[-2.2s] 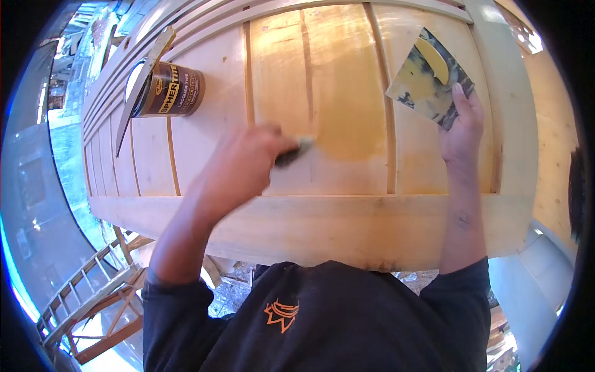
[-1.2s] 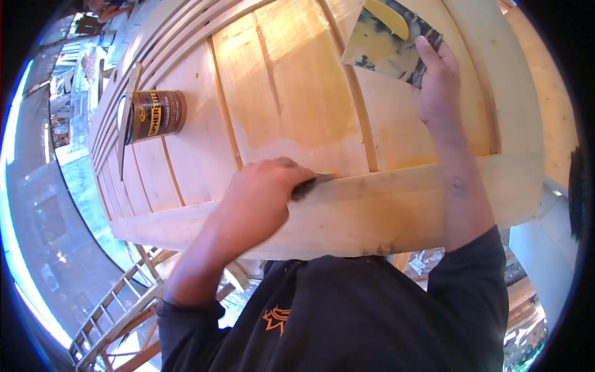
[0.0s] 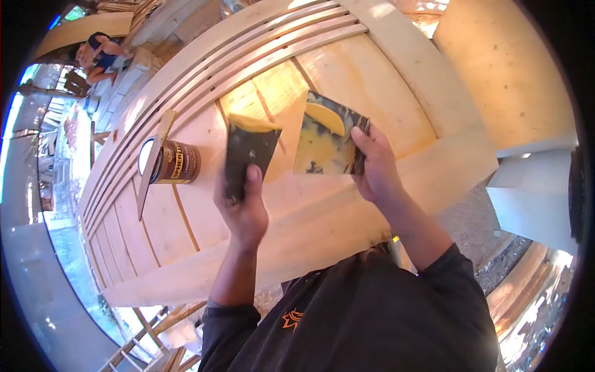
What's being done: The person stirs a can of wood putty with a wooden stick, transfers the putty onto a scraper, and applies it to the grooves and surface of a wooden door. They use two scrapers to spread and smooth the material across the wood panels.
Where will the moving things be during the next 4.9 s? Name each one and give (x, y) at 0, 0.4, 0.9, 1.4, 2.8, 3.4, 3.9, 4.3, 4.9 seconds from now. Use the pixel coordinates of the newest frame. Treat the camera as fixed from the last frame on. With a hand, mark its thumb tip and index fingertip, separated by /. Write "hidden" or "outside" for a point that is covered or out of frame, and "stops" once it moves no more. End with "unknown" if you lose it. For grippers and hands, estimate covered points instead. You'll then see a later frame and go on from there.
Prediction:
dark metal scraper blade: (250, 156) (275, 219) (227, 211) (201, 202) (229, 195) (246, 205) (234, 231) (270, 251) (259, 243)
wide scraper loaded with yellow putty: (330, 136) (300, 173) (297, 189) (333, 158) (333, 163) (321, 182) (308, 204) (306, 208) (303, 200)
left hand: (251, 168)/(242, 148) (284, 230)/(270, 218) (230, 228)/(214, 202) (199, 203)/(204, 192) (220, 190)/(228, 188) (246, 218)/(242, 200) (225, 250)/(239, 238) (257, 287)/(273, 279) (256, 266)/(271, 258)
right hand: (355, 127)/(340, 118) (321, 166)/(304, 152) (322, 182)/(306, 165) (356, 153)/(345, 137) (351, 158)/(341, 144) (343, 172)/(329, 159) (326, 182)/(312, 171) (317, 188)/(308, 175) (317, 177)/(308, 168)

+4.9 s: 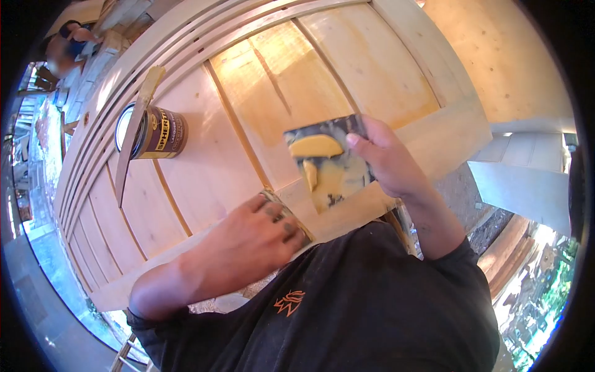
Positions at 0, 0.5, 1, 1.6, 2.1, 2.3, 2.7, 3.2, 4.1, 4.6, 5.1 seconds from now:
dark metal scraper blade: (282, 216) (284, 185) (274, 183) (269, 199) (294, 200) (287, 178) (320, 151) (279, 165) (292, 153) (333, 148) (343, 150)
wide scraper loaded with yellow putty: (330, 162) (331, 136) (339, 145) (358, 142) (362, 128) (379, 98) (392, 68) (411, 70) (434, 75) (427, 79) (401, 77)
left hand: (282, 245)/(297, 232) (282, 213)/(276, 196) (269, 209)/(275, 187) (265, 228)/(291, 199) (270, 222)/(306, 187) (269, 202)/(301, 159) (326, 175)/(338, 144) (274, 183)/(284, 157) (295, 161)/(297, 149) (340, 164)/(351, 142) (351, 171)/(363, 141)
right hand: (349, 134)/(334, 126) (355, 123)/(340, 114) (367, 131)/(349, 116) (386, 137)/(374, 126) (390, 124)/(379, 115) (404, 94)/(394, 85) (413, 62)/(405, 52) (429, 63)/(414, 54) (427, 74)/(437, 64) (441, 73)/(436, 67) (424, 71)/(418, 63)

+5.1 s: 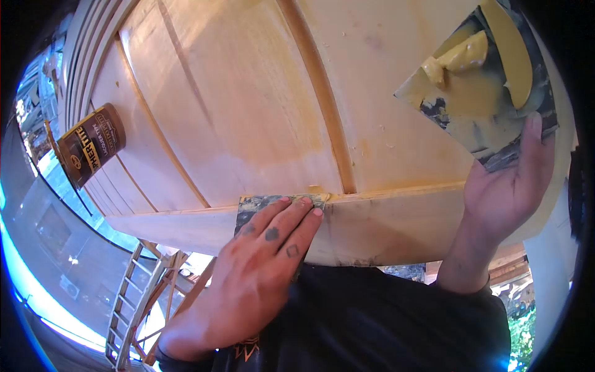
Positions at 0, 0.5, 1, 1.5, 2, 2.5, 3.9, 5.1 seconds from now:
dark metal scraper blade: (277, 219) (271, 181) (288, 185) (216, 191) (264, 221) (262, 210) (199, 188) (149, 247)
wide scraper loaded with yellow putty: (482, 86) (473, 83) (473, 81) (433, 87) (486, 114) (511, 81) (456, 72) (312, 123)
left hand: (276, 258)/(319, 212) (239, 198)/(294, 173) (259, 184)/(317, 184) (210, 218)/(175, 156) (255, 232)/(255, 206) (265, 250)/(310, 218) (180, 217)/(212, 195) (172, 275)/(196, 268)
right hand: (535, 125)/(531, 88) (531, 115)/(521, 75) (533, 117)/(520, 71) (501, 108)/(473, 56) (543, 136)/(520, 77) (555, 117)/(542, 73) (521, 92)/(486, 38) (403, 111)/(364, 64)

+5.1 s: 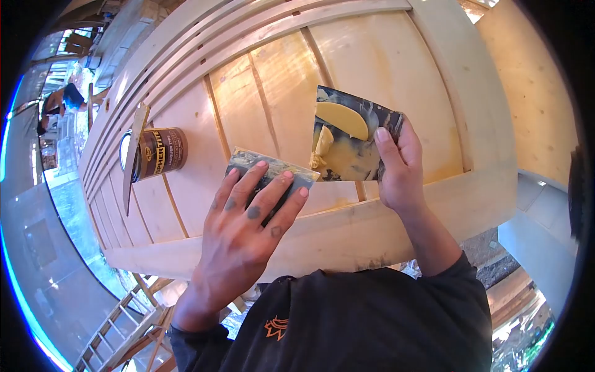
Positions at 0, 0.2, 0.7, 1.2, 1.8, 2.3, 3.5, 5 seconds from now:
dark metal scraper blade: (268, 184) (284, 191) (295, 219) (317, 226) (301, 172) (281, 188) (292, 160) (287, 183)
wide scraper loaded with yellow putty: (353, 136) (357, 135) (365, 127) (370, 126) (378, 120) (372, 123) (365, 127) (375, 113)
left hand: (268, 214)/(301, 193) (272, 210)/(304, 188) (294, 246)/(316, 212) (303, 236)/(327, 214) (310, 205)/(326, 194) (293, 223)/(299, 214) (294, 195)/(317, 171) (282, 206)/(313, 194)
right hand: (381, 127)/(369, 116) (385, 124)/(372, 115) (391, 118)/(379, 112) (400, 121)/(383, 106) (410, 111)/(398, 97) (403, 115)/(390, 100) (390, 119)/(381, 114) (407, 115)/(394, 95)

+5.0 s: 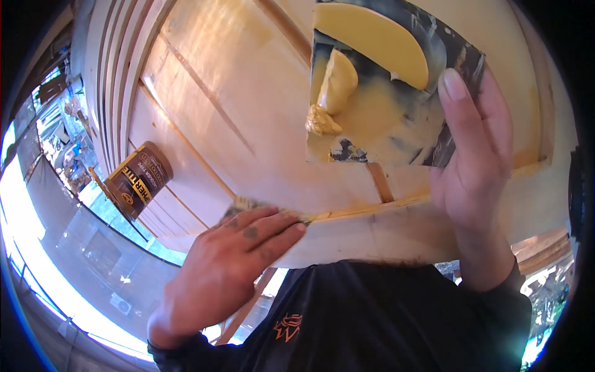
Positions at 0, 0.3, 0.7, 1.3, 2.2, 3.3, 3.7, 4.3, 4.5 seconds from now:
dark metal scraper blade: (262, 218) (314, 196) (238, 215) (245, 174) (262, 232) (280, 242) (284, 194) (230, 214) (211, 215)
wide scraper loaded with yellow putty: (390, 86) (404, 79) (392, 87) (401, 110) (391, 97) (383, 96) (406, 80) (404, 85) (396, 81)
left hand: (262, 252)/(301, 228) (332, 248)/(350, 223) (260, 254)/(269, 239) (248, 198)/(259, 184) (267, 265)/(293, 236) (260, 247)/(300, 229) (301, 248)/(327, 220) (251, 252)/(263, 235) (225, 251)/(227, 225)
right hand: (477, 98)/(435, 29) (477, 73)/(446, 37) (458, 78)/(419, 44) (477, 88)/(439, 43) (456, 91)/(425, 56) (460, 93)/(428, 50) (481, 75)/(451, 34) (473, 81)/(437, 36) (465, 91)/(436, 48)

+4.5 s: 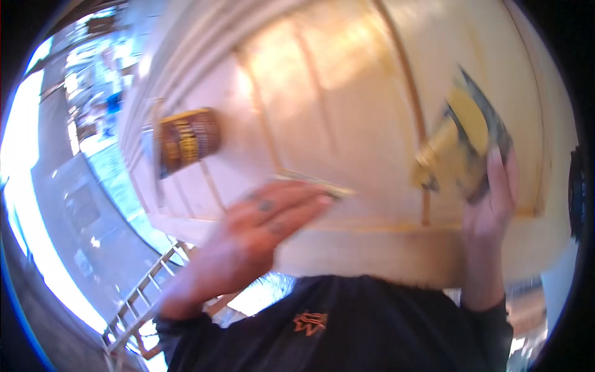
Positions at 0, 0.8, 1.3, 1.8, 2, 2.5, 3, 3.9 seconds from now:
dark metal scraper blade: (305, 190) (364, 237) (318, 240) (319, 243) (322, 236) (353, 236) (312, 219) (316, 232)
wide scraper loaded with yellow putty: (462, 138) (449, 176) (444, 178) (438, 188) (431, 192) (439, 176) (436, 177) (444, 145)
left hand: (300, 229)/(324, 201) (342, 251)/(368, 252) (302, 254)/(322, 224) (324, 279)/(352, 273) (330, 282)/(358, 265) (315, 250)/(355, 244) (305, 240)/(338, 236) (307, 260)/(334, 230)
right hand: (500, 154)/(490, 124) (488, 175)/(472, 144) (478, 173)/(464, 149) (474, 181)/(460, 164) (465, 181)/(455, 167) (472, 164)/(458, 144) (467, 167)/(454, 147) (475, 159)/(471, 131)

